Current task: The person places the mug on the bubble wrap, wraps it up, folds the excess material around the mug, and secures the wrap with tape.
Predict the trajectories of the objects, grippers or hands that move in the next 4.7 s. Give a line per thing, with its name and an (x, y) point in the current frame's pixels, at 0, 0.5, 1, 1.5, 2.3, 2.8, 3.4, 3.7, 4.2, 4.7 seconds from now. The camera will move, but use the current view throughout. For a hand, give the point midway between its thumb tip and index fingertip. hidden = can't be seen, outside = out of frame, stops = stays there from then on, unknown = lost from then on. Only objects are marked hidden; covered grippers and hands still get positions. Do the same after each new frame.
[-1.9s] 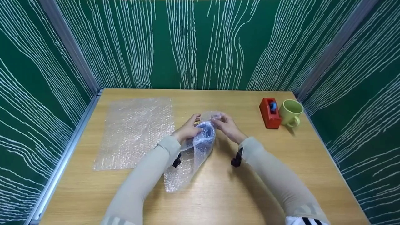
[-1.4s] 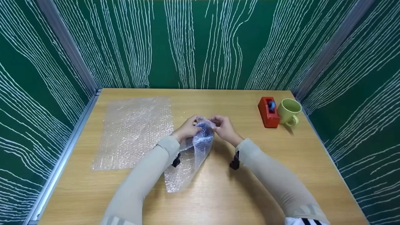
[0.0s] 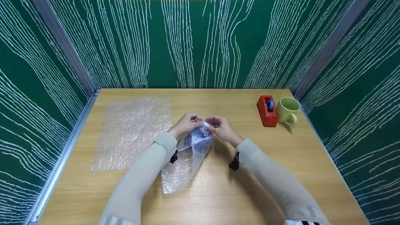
blue mug in bubble wrap: (199, 141) (199, 141) (200, 137) (201, 133) stops
right hand: (214, 124) (215, 125) (214, 121) (213, 114) (214, 114) (216, 128) (213, 129) (212, 128) (213, 129) (216, 135)

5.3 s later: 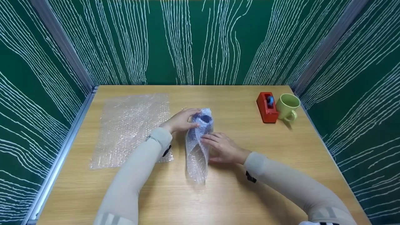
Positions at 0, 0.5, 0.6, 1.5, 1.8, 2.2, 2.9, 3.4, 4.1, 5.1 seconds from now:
right hand: (212, 150) (210, 146) (211, 144) (216, 126) (216, 123) (215, 120) (216, 120) (218, 119) (217, 114) (221, 113)

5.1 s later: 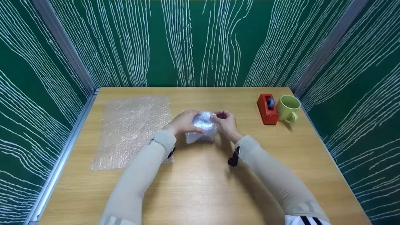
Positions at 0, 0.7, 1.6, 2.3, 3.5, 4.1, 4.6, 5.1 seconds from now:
right hand: (221, 114) (254, 111) (283, 109) (283, 110) (281, 111) (285, 112) (287, 117) (287, 119)

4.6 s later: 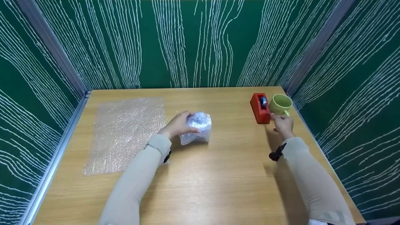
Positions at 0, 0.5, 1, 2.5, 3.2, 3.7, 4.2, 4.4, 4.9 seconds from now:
right hand: (280, 115) (280, 117) (279, 118) (263, 114) (244, 110) (234, 107) (224, 106) (219, 107) (209, 107)

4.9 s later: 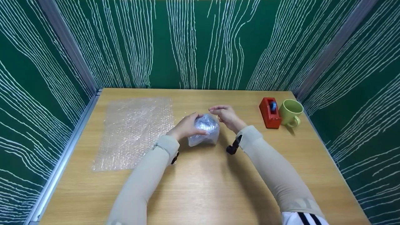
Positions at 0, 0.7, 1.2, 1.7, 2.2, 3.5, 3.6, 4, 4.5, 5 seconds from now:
right hand: (218, 109) (216, 115) (219, 117) (217, 120) (218, 119) (220, 114) (220, 116) (220, 119) (220, 120) (220, 124)

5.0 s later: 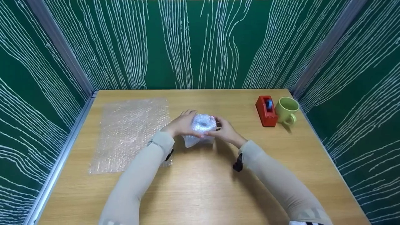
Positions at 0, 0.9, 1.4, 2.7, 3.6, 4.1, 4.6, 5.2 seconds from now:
blue mug in bubble wrap: (201, 129) (203, 127) (208, 122) (222, 110) (236, 104) (238, 102) stops
left hand: (209, 122) (206, 125) (212, 119) (198, 118) (173, 124) (157, 127) (143, 131) (131, 140)
right hand: (216, 123) (216, 125) (223, 119) (236, 109) (249, 102) (251, 101) (238, 99) (208, 116)

